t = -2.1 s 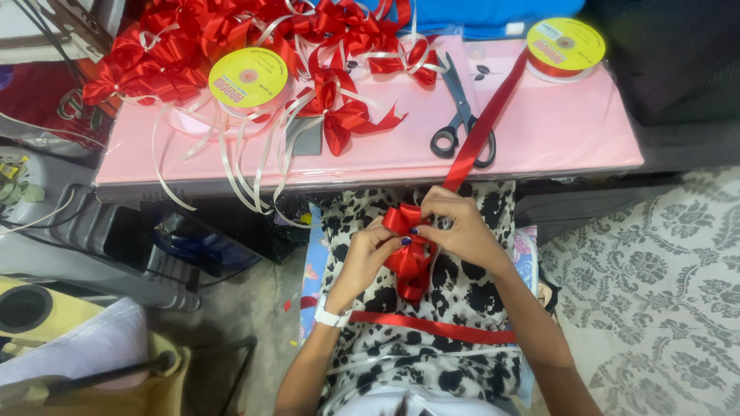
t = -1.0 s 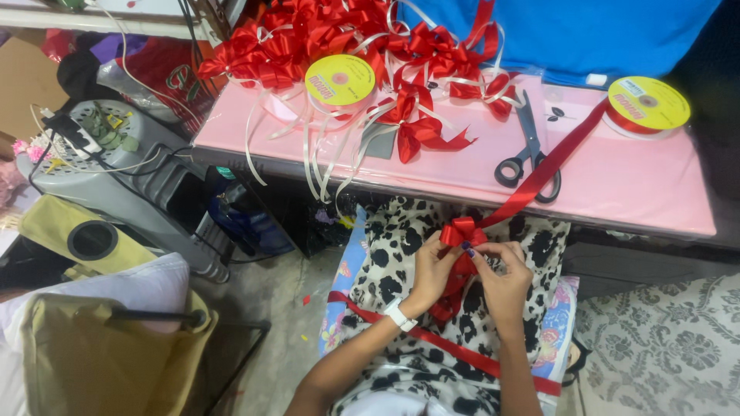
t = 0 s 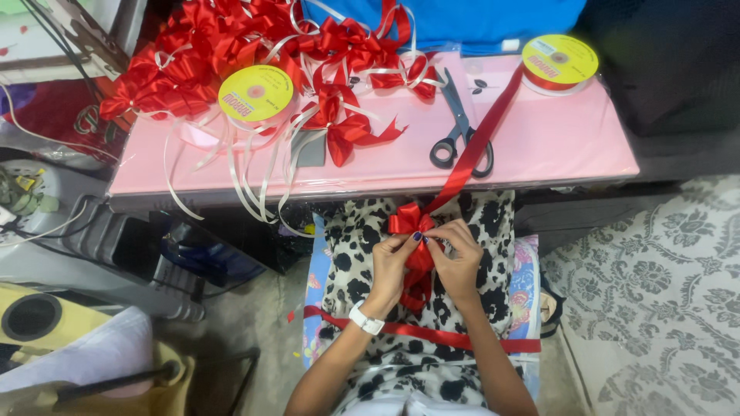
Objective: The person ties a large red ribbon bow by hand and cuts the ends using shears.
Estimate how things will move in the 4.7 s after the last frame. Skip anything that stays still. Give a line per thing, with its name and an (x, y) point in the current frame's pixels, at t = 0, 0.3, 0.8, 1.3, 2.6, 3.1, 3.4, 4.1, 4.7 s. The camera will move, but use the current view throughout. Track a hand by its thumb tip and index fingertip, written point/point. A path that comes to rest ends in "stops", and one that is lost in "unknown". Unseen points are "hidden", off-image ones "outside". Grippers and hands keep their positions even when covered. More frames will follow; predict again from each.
red satin ribbon bow: (413, 231) (414, 230) (422, 235) (433, 245) (361, 237) (334, 255) (399, 237) (406, 233) (425, 241)
left hand: (422, 231)/(424, 238) (423, 232)/(425, 239) (422, 243)/(423, 241) (424, 252)/(426, 258) (362, 238)/(370, 245) (347, 253)/(333, 248) (399, 236)/(401, 235) (401, 234)/(402, 246) (429, 249)/(428, 254)
right hand: (427, 234)/(423, 234) (426, 234)/(422, 235) (436, 234)/(443, 226) (440, 246)/(443, 243) (660, 246)/(660, 241) (481, 336)/(471, 322) (443, 256)/(452, 256) (433, 270)/(435, 260) (439, 247)/(444, 231)

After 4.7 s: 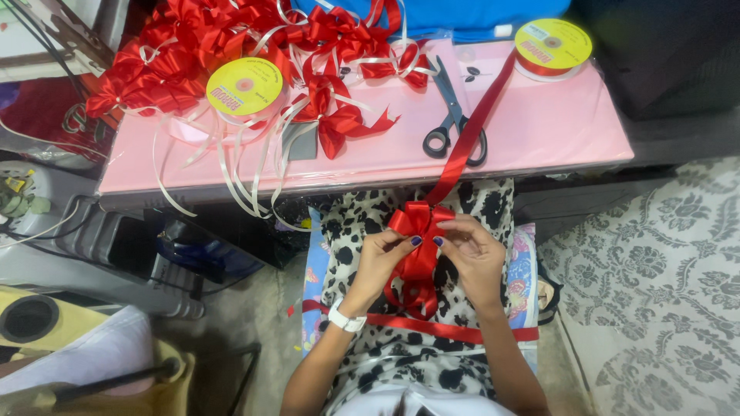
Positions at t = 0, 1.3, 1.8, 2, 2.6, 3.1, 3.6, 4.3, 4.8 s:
left hand: (424, 240)/(423, 245) (416, 236)/(415, 241) (411, 235)/(416, 241) (408, 231)/(413, 239) (414, 233)/(417, 241) (415, 232)/(419, 239) (413, 234)/(417, 244) (408, 232)/(414, 238) (403, 235)/(409, 240)
right hand: (433, 238)/(438, 222) (423, 237)/(440, 221) (424, 238)/(446, 219) (420, 234)/(430, 229) (420, 231)/(425, 236) (422, 230)/(429, 229) (423, 230)/(426, 232) (419, 227)/(418, 229) (413, 236)/(419, 224)

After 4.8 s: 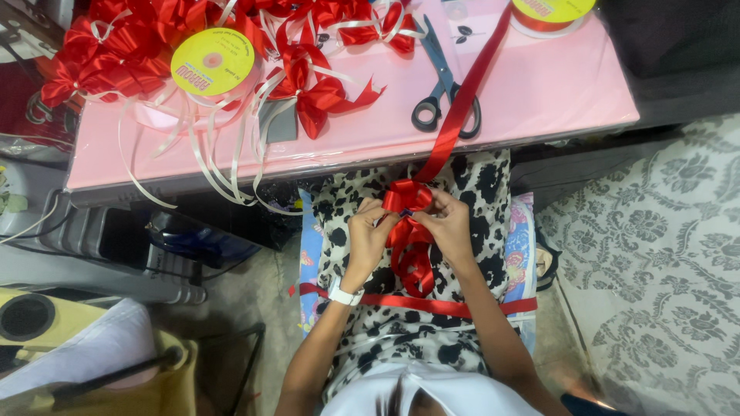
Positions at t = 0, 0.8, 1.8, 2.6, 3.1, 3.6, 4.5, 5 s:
red satin ribbon bow: (407, 206) (383, 204) (362, 401) (356, 196) (330, 187) (311, 183) (338, 216) (347, 224)
black-handled shears: (445, 83) (445, 83) (445, 83) (445, 83) (455, 83) (545, 24) (467, 296) (455, 289)
left hand: (397, 212)/(403, 217) (382, 203)/(383, 220) outside (361, 200)/(368, 194) (335, 191)/(346, 186) (314, 185)/(324, 177) (332, 219)/(353, 212) (346, 222)/(359, 223)
right hand: (407, 213)/(412, 201) (408, 231)/(408, 212) (486, 188)/(485, 169) (431, 127)/(424, 115) (441, 118)/(474, 115) (532, 62)/(520, 51) (523, 328)/(481, 330) (515, 325)/(460, 329)

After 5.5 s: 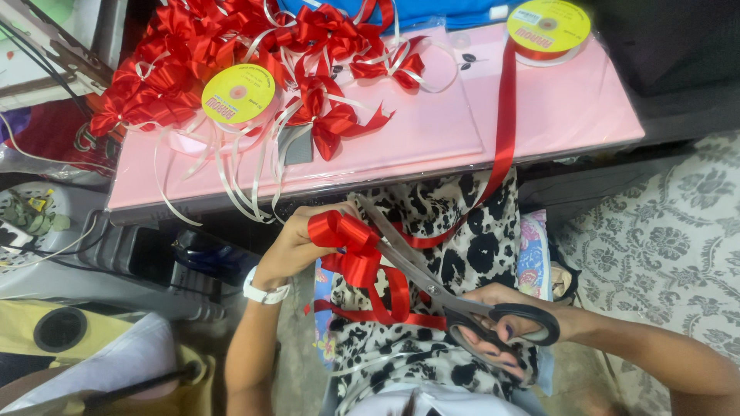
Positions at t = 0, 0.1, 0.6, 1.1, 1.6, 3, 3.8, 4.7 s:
red satin ribbon bow: (346, 244) (346, 247) (348, 258) (374, 278) (379, 275) (379, 227) (391, 191) (388, 200)
black-handled shears: (447, 300) (447, 302) (454, 313) (435, 294) (436, 292) (498, 132) (513, 88) (513, 88)
left hand: (345, 245)/(359, 242) (342, 246)/(359, 247) (343, 253)/(357, 255) (362, 260)/(372, 264) (365, 256)/(382, 256) (366, 228)/(375, 234) (391, 194)/(393, 186) (394, 202)/(397, 188)
right hand: (498, 334)/(476, 343) (497, 337)/(480, 343) (495, 352)/(484, 357) (504, 338)/(447, 344) (497, 345)/(444, 336) (516, 181)/(510, 159) (394, 205)/(402, 196) (398, 194)/(396, 190)

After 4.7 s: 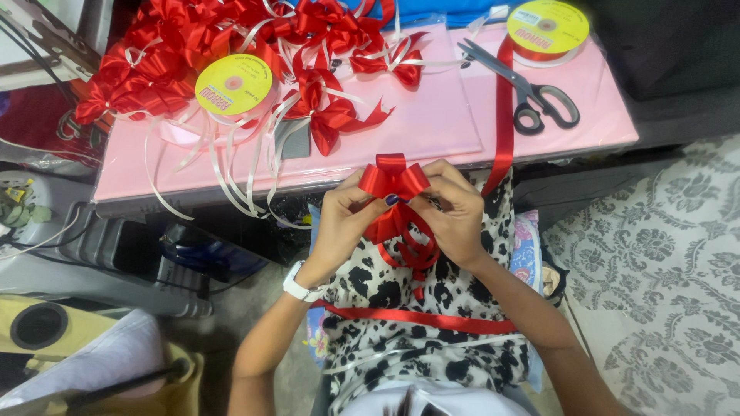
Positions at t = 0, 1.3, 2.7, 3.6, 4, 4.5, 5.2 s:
red satin ribbon bow: (393, 195) (370, 223) (427, 259) (430, 258) (433, 259) (441, 269) (444, 295)
left hand: (399, 197)/(402, 183) (374, 226)/(374, 230) (436, 263)/(432, 265) (436, 270)/(439, 266) (437, 266)/(445, 258) (440, 276)/(449, 263) (443, 297)/(455, 292)
right hand: (403, 190)/(401, 185) (418, 259)/(414, 256) (418, 251)/(419, 231) (432, 247)/(419, 244) (436, 268)/(427, 252) (438, 277)/(435, 261) (449, 304)/(448, 289)

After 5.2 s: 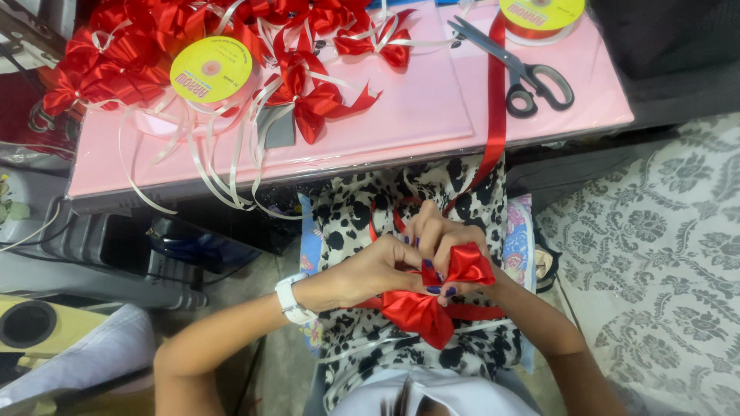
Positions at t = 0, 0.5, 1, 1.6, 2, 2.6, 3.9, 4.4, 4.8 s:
red satin ribbon bow: (437, 289) (438, 293) (443, 292) (441, 306) (438, 298) (418, 265) (402, 257) (388, 249) (383, 248)
left hand: (436, 291)/(448, 285) (445, 294)/(458, 288) (438, 293)/(451, 282) (440, 307)/(451, 302) (435, 303)/(434, 305) (423, 274)/(427, 271) (410, 272)/(407, 276) (388, 254)/(392, 246) (384, 246)/(393, 215)
right hand: (442, 299)/(441, 283) (448, 303)/(440, 279) (446, 312)/(440, 282) (450, 314)/(449, 295) (445, 307)/(442, 292) (427, 250)/(427, 235) (408, 234)/(399, 208) (397, 234)/(397, 231) (399, 223)/(397, 227)

